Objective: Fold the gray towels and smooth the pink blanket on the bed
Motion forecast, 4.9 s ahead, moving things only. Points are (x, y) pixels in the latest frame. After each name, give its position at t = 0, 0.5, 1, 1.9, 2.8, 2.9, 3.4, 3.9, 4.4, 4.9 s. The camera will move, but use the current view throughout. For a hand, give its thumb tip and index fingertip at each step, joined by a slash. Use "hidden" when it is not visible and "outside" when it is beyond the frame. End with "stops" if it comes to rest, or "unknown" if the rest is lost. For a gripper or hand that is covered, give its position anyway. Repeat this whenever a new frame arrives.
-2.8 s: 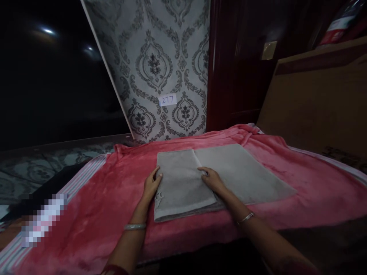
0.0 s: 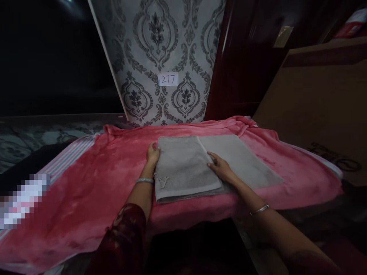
right hand: (208, 164)/(207, 153) (208, 170)/(208, 157) (206, 169)/(200, 164) (188, 184)/(180, 177) (190, 167)/(186, 156) (190, 166)/(186, 156) (184, 143)/(186, 138) (184, 144)/(186, 138) (198, 142)/(197, 137) (252, 151)/(251, 151)

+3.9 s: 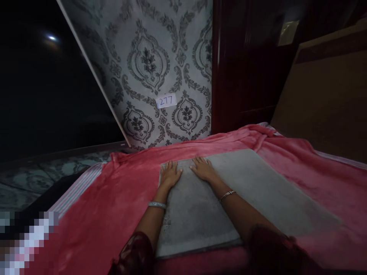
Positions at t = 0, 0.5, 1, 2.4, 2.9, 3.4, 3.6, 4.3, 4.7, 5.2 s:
gray towel: (228, 197) (228, 197) (220, 199) (198, 205) (191, 201) (192, 203) (193, 203) (196, 203) stops
left hand: (180, 170)/(175, 162) (164, 184)/(159, 176) (164, 184)/(158, 176) (164, 188)/(159, 177) (164, 189)/(164, 181) (164, 191)/(166, 186) (165, 191)/(166, 188) unknown
right hand: (190, 167)/(192, 159) (206, 164)/(205, 156) (279, 173)/(277, 171) (199, 174)/(192, 165) (179, 189)/(172, 176) (176, 201)/(172, 188) (182, 203)/(176, 193) (180, 218)/(173, 212) (187, 224)/(180, 201) (189, 232)/(179, 207)

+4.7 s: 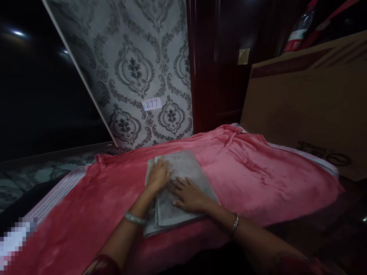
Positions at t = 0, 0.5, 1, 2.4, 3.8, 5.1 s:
gray towel: (178, 189) (178, 189) (178, 189) (178, 188) (156, 230) (165, 199)
left hand: (169, 172)/(169, 166) (183, 168)/(180, 159) (181, 171)/(180, 164) (174, 227)/(178, 210) (105, 261)/(122, 239) unknown
right hand: (172, 206)/(166, 190) (173, 212)/(165, 195) (172, 227)/(163, 209) (210, 197)/(207, 184) (206, 196)/(194, 178) (189, 163)/(192, 166)

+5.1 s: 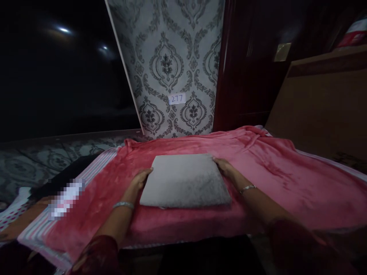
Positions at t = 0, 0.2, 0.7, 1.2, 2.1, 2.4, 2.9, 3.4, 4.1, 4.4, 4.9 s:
right hand: (208, 154)/(210, 157) (208, 161)/(208, 158) (209, 159)/(210, 148) (205, 157)/(203, 147) (197, 167)/(194, 159) (199, 168)/(195, 159) (205, 178)/(201, 168) (218, 170)/(214, 159) (227, 175)/(224, 165) (228, 175)/(224, 165) (203, 155)/(201, 147)

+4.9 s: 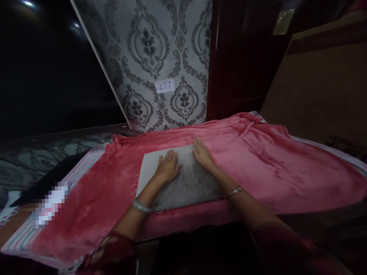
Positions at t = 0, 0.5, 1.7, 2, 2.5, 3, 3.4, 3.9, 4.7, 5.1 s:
left hand: (177, 165)/(175, 154) (179, 161)/(173, 153) (179, 192)/(173, 176) (154, 193)/(149, 180) (178, 160)/(175, 152) (161, 159)/(156, 154) (148, 163)/(144, 157) unknown
right hand: (194, 150)/(193, 140) (189, 157)/(189, 149) (196, 173)/(192, 164) (196, 174)/(192, 165) (184, 157)/(185, 149) (185, 159)/(185, 151) (185, 158)/(185, 150) (207, 156)/(206, 150) (199, 151)/(197, 148) (198, 160)/(197, 160)

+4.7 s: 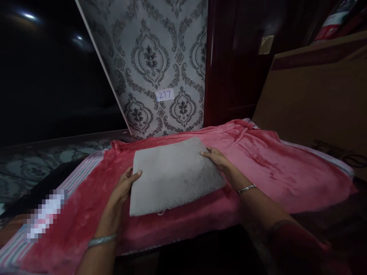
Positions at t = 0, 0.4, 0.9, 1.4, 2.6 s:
gray towel: (173, 175) (173, 182) stops
left hand: (146, 174)/(141, 166) (145, 180)/(141, 178) (172, 159)/(167, 151) (174, 161)/(170, 156) (174, 161)/(170, 155)
right hand: (199, 155)/(197, 152) (198, 164)/(197, 164) (186, 150)/(186, 143) (185, 156)/(186, 150) (181, 155)/(182, 148)

